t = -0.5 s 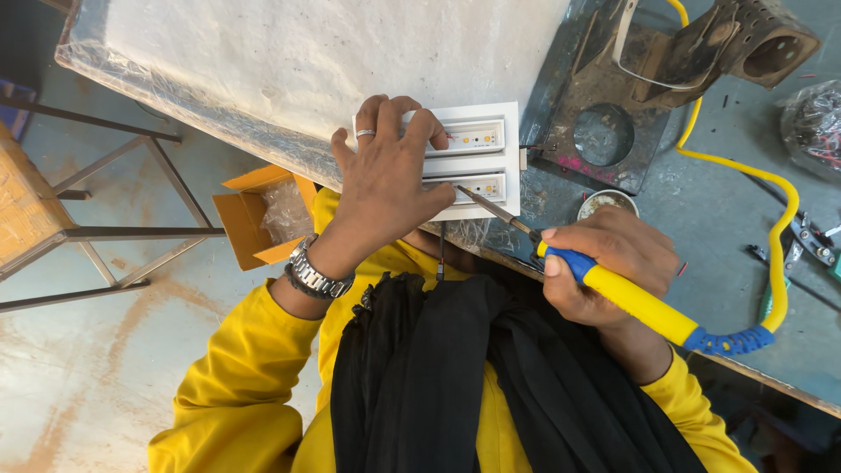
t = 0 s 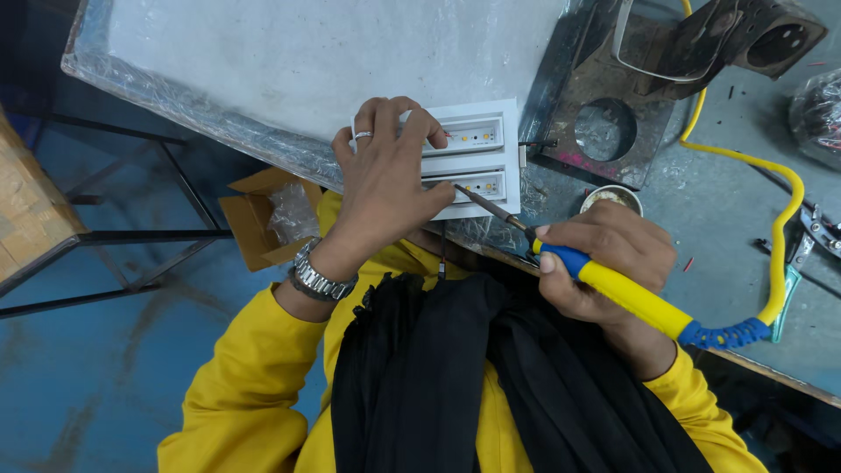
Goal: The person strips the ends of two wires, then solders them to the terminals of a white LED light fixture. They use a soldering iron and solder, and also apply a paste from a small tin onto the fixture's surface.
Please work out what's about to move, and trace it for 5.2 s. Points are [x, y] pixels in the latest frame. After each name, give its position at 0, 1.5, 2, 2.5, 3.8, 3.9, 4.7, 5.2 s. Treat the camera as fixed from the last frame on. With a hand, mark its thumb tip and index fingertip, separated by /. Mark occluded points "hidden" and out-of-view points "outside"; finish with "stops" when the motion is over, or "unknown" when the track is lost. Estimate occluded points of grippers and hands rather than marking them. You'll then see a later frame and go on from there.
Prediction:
white LED light fixture: [444, 160] [438, 163] [441, 163] [438, 162] [423, 163] [415, 151] [434, 171] [437, 174]
yellow and blue soldering iron: [574, 264] [576, 270] [560, 270] [585, 271] [693, 255] [676, 245] [526, 179] [533, 180]
left hand: [440, 193]/[435, 140] [437, 196]/[427, 146] [437, 197]/[428, 145] [438, 196]/[428, 145] [419, 95]/[413, 64] [380, 96]/[360, 63] [359, 185]/[328, 153] [333, 143]/[309, 104]
right hand: [546, 245]/[552, 230] [542, 253]/[547, 238] [531, 251]/[535, 238] [550, 251]/[557, 238] [657, 290]/[727, 244] [645, 281]/[696, 240] [464, 224]/[499, 185] [469, 223]/[508, 181]

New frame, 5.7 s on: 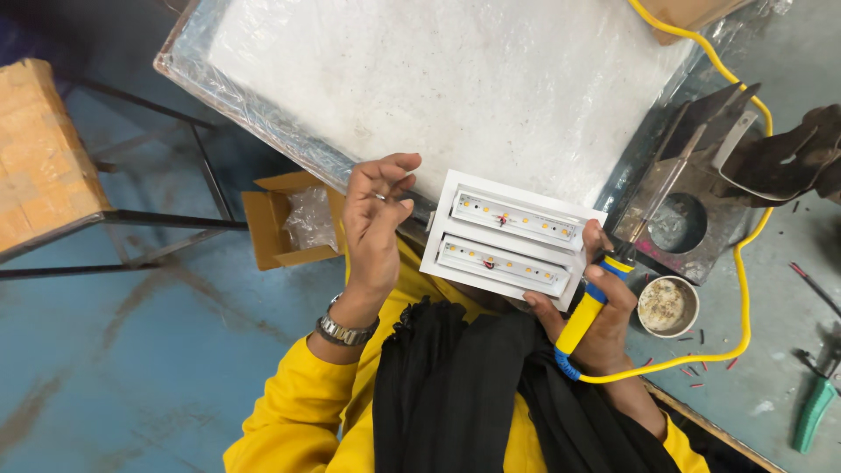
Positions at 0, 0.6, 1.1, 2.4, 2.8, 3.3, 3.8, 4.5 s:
yellow and blue soldering iron: [614, 269] [617, 273] [604, 273] [599, 276] stops
left hand: [406, 207]/[399, 175] [436, 215]/[425, 160] [466, 228]/[474, 222] [464, 224]/[477, 220] [474, 241]/[483, 236] [488, 229]/[488, 224] [491, 226]/[499, 225] [492, 227]/[492, 218]
right hand: [532, 293]/[590, 274] [531, 291]/[590, 273] [523, 296]/[578, 278] [519, 297]/[574, 281] stops

